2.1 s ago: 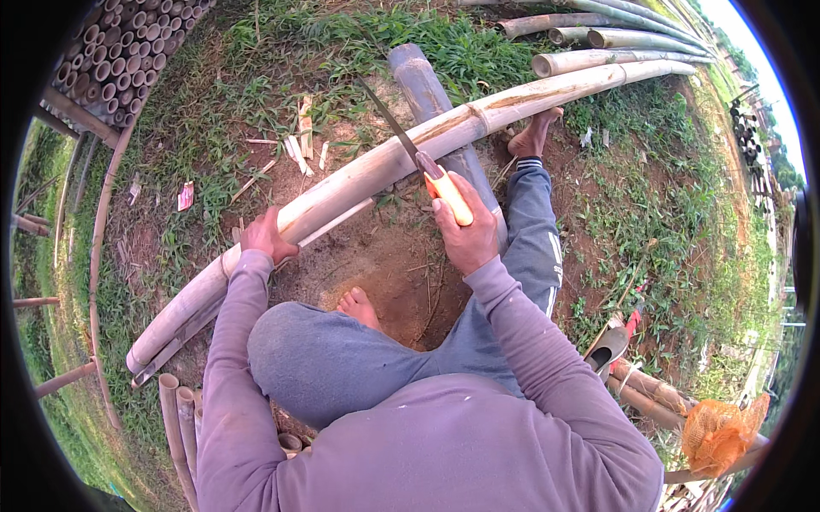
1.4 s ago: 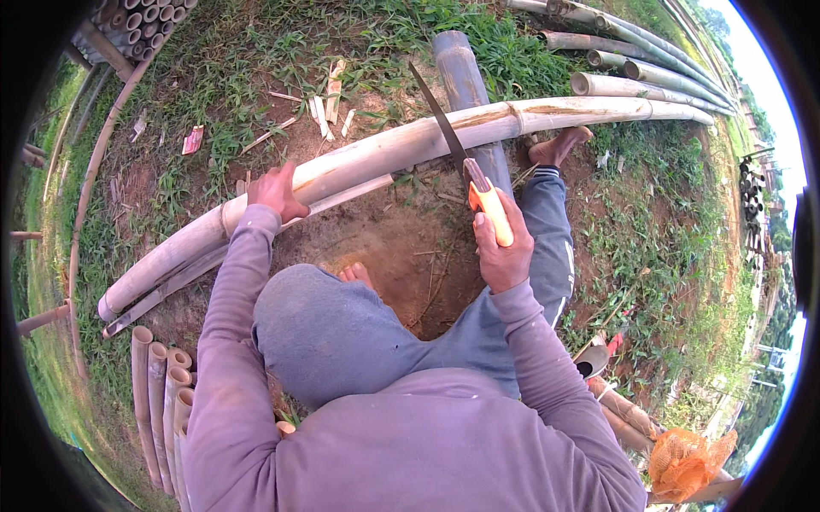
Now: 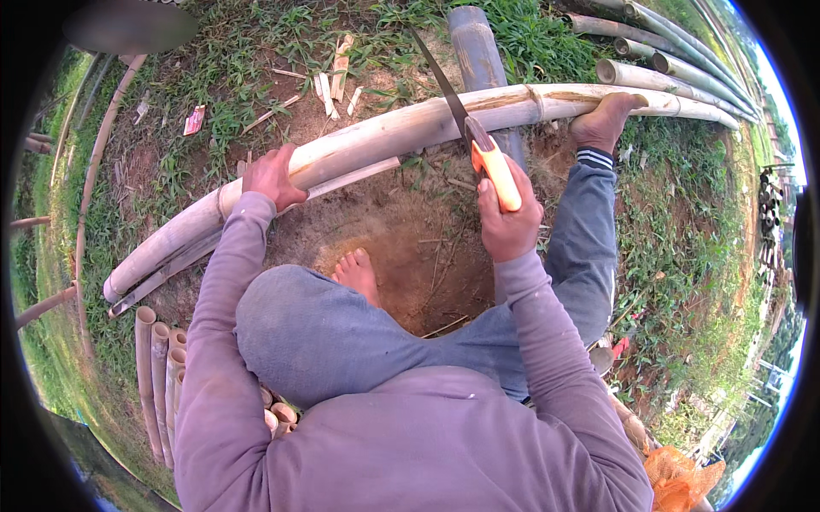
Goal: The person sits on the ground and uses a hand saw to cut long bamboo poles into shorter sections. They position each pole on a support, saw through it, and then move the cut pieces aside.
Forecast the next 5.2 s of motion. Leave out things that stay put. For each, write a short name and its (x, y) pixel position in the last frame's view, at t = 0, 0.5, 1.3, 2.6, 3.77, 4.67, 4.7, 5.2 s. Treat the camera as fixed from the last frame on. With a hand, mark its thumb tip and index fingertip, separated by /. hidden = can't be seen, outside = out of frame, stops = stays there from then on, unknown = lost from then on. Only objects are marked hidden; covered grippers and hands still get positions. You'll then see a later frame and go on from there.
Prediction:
hand saw with orange handle: (469, 128) (465, 122) (501, 239) (473, 131) (473, 150) (495, 223) (489, 198) (485, 196)
right hand: (486, 194)/(505, 164) (482, 181)/(499, 153) (514, 296)/(533, 264) (487, 189)/(505, 161) (493, 214)/(504, 205) (504, 266)/(514, 258) (499, 244)/(509, 237) (494, 246)/(504, 238)

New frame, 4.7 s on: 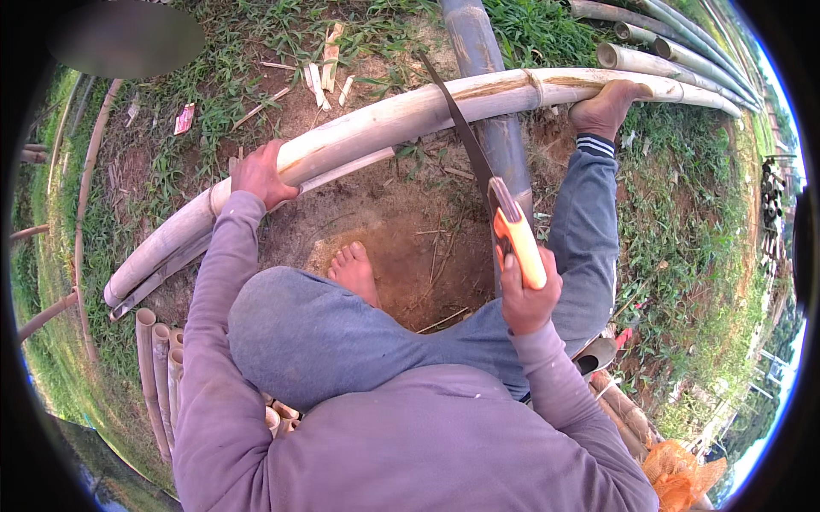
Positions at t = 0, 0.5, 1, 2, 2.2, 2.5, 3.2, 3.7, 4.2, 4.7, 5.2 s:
hand saw with orange handle: (489, 187) (486, 184) (492, 191) (478, 161) (461, 110) (482, 166) (458, 113) (465, 127) (469, 142) (476, 154) (481, 169)
long cracked bamboo pole: (413, 115) (413, 113) (415, 113) (418, 112) (419, 111) (419, 111) (416, 111) (417, 110) (419, 108) stops
right hand: (500, 236)/(511, 228) (496, 238)/(506, 229) (502, 248)/(513, 238) (491, 220)/(504, 211) (473, 166)/(487, 165) (492, 226)/(504, 217) (472, 174)/(485, 171) (473, 186)/(488, 182) (476, 206)/(491, 200) (480, 222)/(495, 218) (484, 231)/(498, 228)

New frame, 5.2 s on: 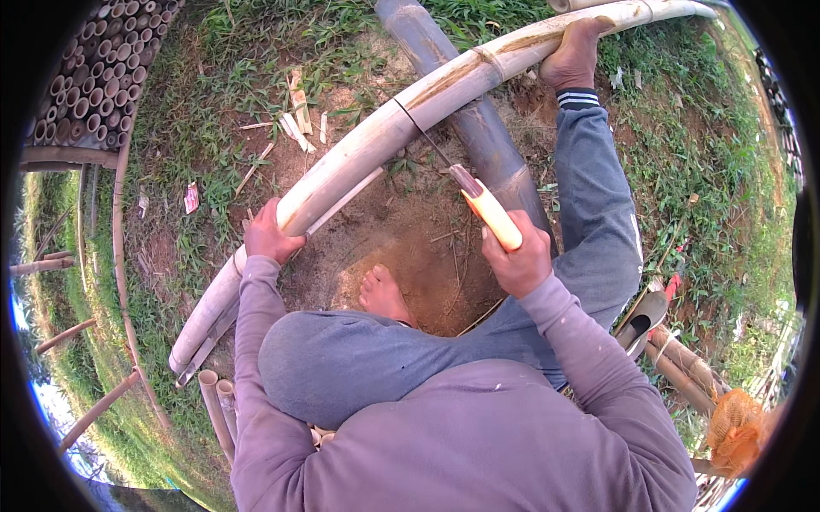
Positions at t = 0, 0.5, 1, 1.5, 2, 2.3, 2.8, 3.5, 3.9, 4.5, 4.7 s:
hand saw with orange handle: (456, 172) (432, 136) (440, 142) (483, 199) (425, 190) stops
long cracked bamboo pole: (397, 120) (397, 127) (402, 126) (405, 117) (545, 61) stops
short bamboo section: hidden hidden hidden hidden (284, 232) (260, 333) (222, 363) (334, 483) outside (335, 509) (292, 498)
left hand: (301, 236)/(279, 200) (303, 237)/(281, 199) (300, 239)/(282, 198) (299, 235)/(281, 199) (295, 261)/(265, 219) (273, 312)/(252, 322) (212, 348)/(215, 335) (320, 508)/(336, 507) (318, 475)/(323, 503) (317, 471)/(304, 478) (281, 401)/(260, 402)
right hand: (484, 228)/(497, 221) (456, 182)/(469, 175) (462, 196)/(473, 184) (500, 253)/(515, 241) (460, 212)/(476, 173) (468, 180)/(457, 165) (440, 57)/(411, 59) (432, 107)/(430, 86) (470, 180)/(467, 162) (469, 224)/(474, 205) (464, 231)/(464, 211)

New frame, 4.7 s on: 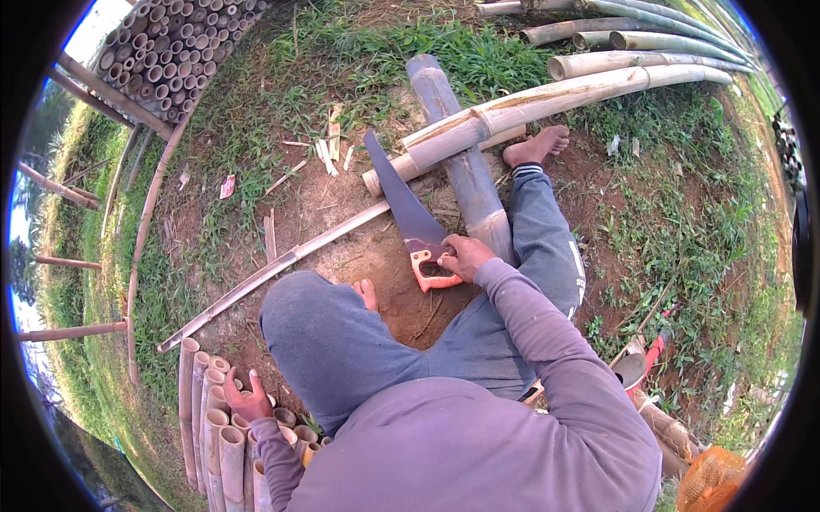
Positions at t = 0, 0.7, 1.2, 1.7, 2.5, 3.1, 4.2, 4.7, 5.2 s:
long cracked bamboo pole: (564, 96) (604, 82) (480, 114) (419, 161) (370, 184) (370, 184) (370, 184) (370, 184) (428, 154)
thin bamboo measuring strip: (275, 266) (275, 266) (275, 266) (275, 266) (292, 287) (284, 283) (333, 192) (352, 269) (391, 265)
left hand: (249, 372)/(230, 367) (496, 141)/(483, 107) (261, 235)/(248, 195) (191, 311)/(163, 293) (319, 272)/(312, 254) (326, 267)/(318, 259) (325, 201)/(317, 180) (328, 285)/(325, 261) (314, 228)/(309, 173)
right hand: (442, 260)/(447, 245) (444, 258)/(450, 246) (514, 158)/(511, 162) (447, 137)/(447, 144) (436, 285)/(436, 264) (410, 245)/(417, 231) (476, 127)/(478, 108) (555, 211)/(583, 186) (558, 103)/(576, 118)

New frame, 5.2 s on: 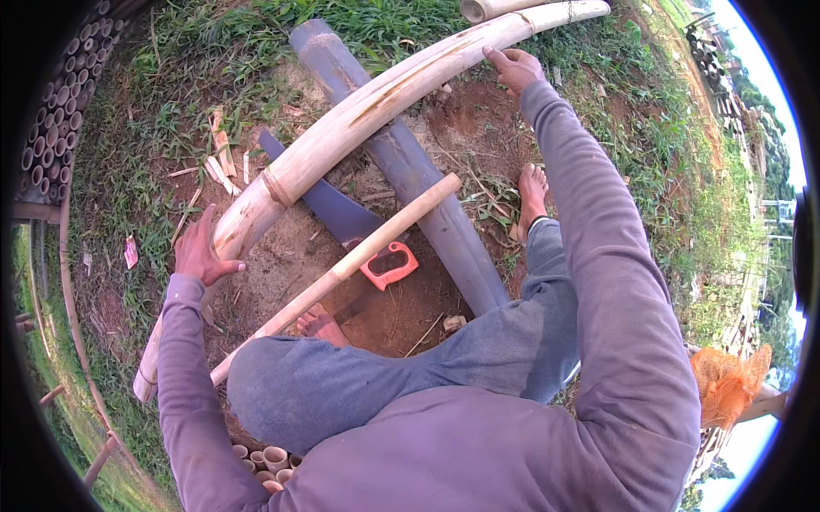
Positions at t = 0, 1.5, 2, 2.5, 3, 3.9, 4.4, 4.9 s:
long cracked bamboo pole: (336, 134) (731, 158) (737, 186) (747, 173) (749, 143) (795, 194) (781, 218) (788, 249)

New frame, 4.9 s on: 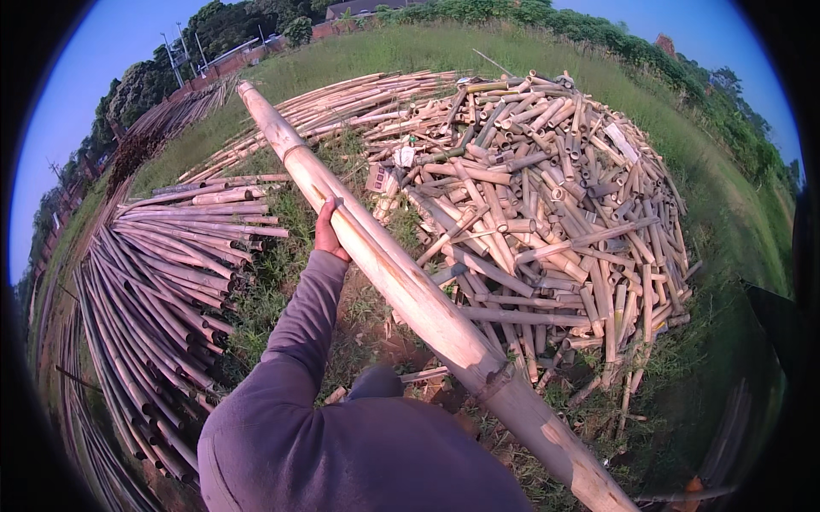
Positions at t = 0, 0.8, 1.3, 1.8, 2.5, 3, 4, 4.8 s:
long cracked bamboo pole: (397, 282) (460, 287) (464, 272) (388, 62) hidden hidden hidden hidden
left hand: (331, 198)/(349, 198) (444, 195)/(455, 203) (464, 207)/(468, 213) (314, 85)/(311, 73) (293, 260)/(288, 265) (340, 270)/(339, 270) (430, 328)/(440, 322) (552, 511)/(558, 501)
right hand: (627, 501)/outside (496, 342)/(508, 346) (470, 343)/(479, 347) (356, 146)/(369, 141) (381, 263)/(387, 258) (442, 331)/(456, 340) (391, 474)/(388, 480) outside

